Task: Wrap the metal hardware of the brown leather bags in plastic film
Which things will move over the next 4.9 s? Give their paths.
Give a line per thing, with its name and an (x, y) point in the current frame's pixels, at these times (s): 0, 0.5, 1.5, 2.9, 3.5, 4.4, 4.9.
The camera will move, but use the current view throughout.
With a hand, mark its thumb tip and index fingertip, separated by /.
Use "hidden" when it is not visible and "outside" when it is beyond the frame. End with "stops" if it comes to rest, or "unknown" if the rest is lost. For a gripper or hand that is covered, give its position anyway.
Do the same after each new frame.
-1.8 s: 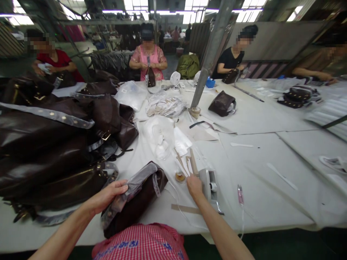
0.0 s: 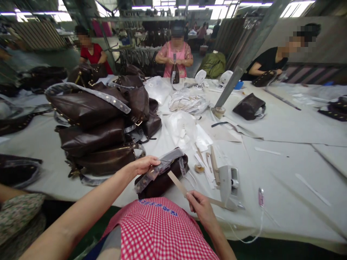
brown leather bag: (162, 175) (159, 176) (162, 178) (165, 186) (168, 183) (169, 180) (169, 179)
tan and white paper strip: (178, 183) (169, 182) (164, 173) (169, 182) (171, 187) (173, 182) (174, 181)
left hand: (162, 164)/(160, 166) (161, 169)/(160, 169) (167, 173)/(167, 173) (170, 187)/(168, 180) (171, 187)/(171, 184) (171, 180)/(171, 182) (177, 183)/(174, 180)
right hand: (187, 192)/(187, 201) (173, 185)/(174, 193) (170, 188)/(173, 181) (170, 186)/(171, 188) (174, 184)/(175, 188) (176, 180)/(177, 185) (176, 178)/(179, 182)

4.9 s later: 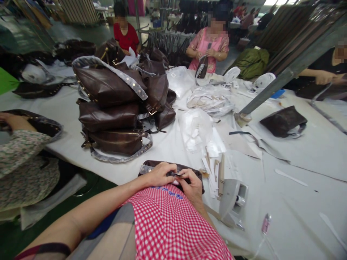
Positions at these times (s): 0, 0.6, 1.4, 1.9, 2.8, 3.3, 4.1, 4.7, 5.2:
tan and white paper strip: (176, 179) (176, 179) (177, 177) (178, 179) (179, 180) (178, 180) (181, 175) stops
piece of clear tape: hidden hidden hidden hidden hidden (240, 215) (228, 230) (182, 181) (182, 178)
right hand: (178, 176)/(181, 181) (179, 178)/(175, 176) (182, 178)/(175, 179) (182, 184)/(174, 180) (254, 216)/(249, 212) (239, 205)/(238, 208) (226, 219)/(227, 229) (183, 183)/(181, 190) (183, 179)/(179, 187)

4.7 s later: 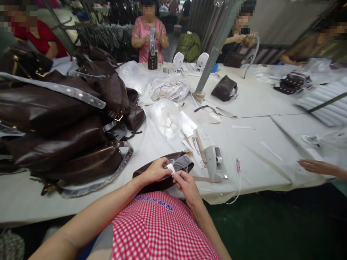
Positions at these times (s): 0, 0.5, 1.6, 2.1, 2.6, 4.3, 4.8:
brown leather bag: (164, 172) (163, 172) (163, 174) (162, 174) (164, 175) hidden (255, 140)
brown leather bag: (46, 108) (46, 108) (46, 108) (46, 108) (46, 108) (46, 108) (79, 102)
tan and white paper strip: (170, 168) (170, 167) (169, 169) (169, 170) (170, 176) hidden hidden
piece of clear tape: (173, 173) (172, 170) (171, 172) (171, 173) (172, 180) hidden hidden
left hand: (171, 172)/(170, 169) (171, 171)/(171, 169) (170, 170)/(169, 169) (171, 171)/(170, 171) (170, 178)/(172, 168) (60, 186)/(61, 186) unknown
right hand: (174, 174)/(175, 181) (173, 171)/(173, 179) (172, 174)/(173, 175) (173, 177)/(173, 177) (175, 182)/(179, 188) unknown

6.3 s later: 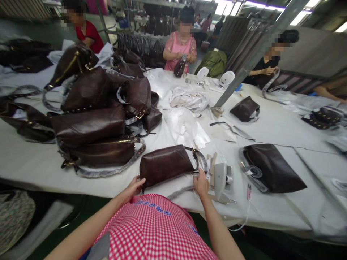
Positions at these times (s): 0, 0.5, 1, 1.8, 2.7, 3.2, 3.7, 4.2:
brown leather bag: (166, 164) (167, 155) (158, 160) (155, 169) (155, 170) (152, 171) stops
left hand: (147, 178)/(145, 178) (146, 158)/(145, 166) (136, 162)/(136, 171) (150, 164)/(151, 163) (207, 174)/(207, 169) (199, 171)/(201, 171) (201, 176)/(205, 173) (201, 191)/(199, 177)
right hand: (195, 176)/(197, 168) (196, 164)/(197, 162) unknown

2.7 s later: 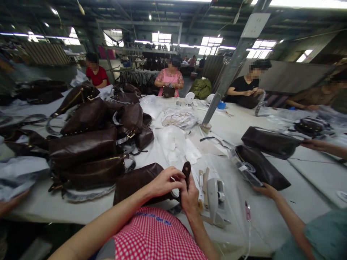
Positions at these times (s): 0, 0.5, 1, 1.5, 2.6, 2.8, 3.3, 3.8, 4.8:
brown leather bag: (140, 186) (138, 189) (138, 190) (139, 192) (131, 187) (131, 188) (143, 180) (143, 176) (145, 177)
left hand: (183, 185)/(184, 181) (181, 184)/(183, 185) (183, 190)/(186, 186) (185, 207)/(184, 192) (140, 155)/(145, 145) (148, 157)/(152, 143) (152, 202)/(158, 173) (147, 183)/(161, 176) (160, 202)/(159, 200)
right hand: (183, 178)/(181, 174) (186, 179)/(183, 175) (194, 177)/(191, 176) (189, 173)/(187, 173) (174, 184)/(178, 187) (170, 180)/(174, 175) (182, 192)/(182, 190) (178, 202)/(179, 199) (165, 201)/(169, 198)

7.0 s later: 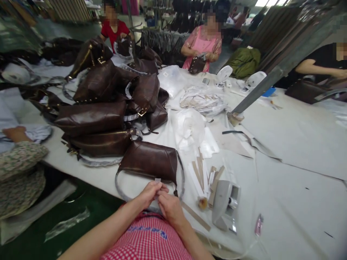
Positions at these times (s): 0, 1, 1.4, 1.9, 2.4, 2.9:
small clear plastic film sleeve: (158, 182) (192, 229) (178, 203) (150, 210) (138, 216) (134, 216)
left hand: (165, 183)/(165, 187) (205, 209)/(207, 203) (176, 191)/(176, 204) (158, 197)/(157, 199) (150, 204)/(149, 205) (146, 205)/(146, 207)
right hand: (159, 201)/(155, 204) (199, 240)/(195, 238) (182, 219)/(178, 223) (167, 188)/(166, 191) (164, 185)/(167, 189) (166, 182)/(167, 185)

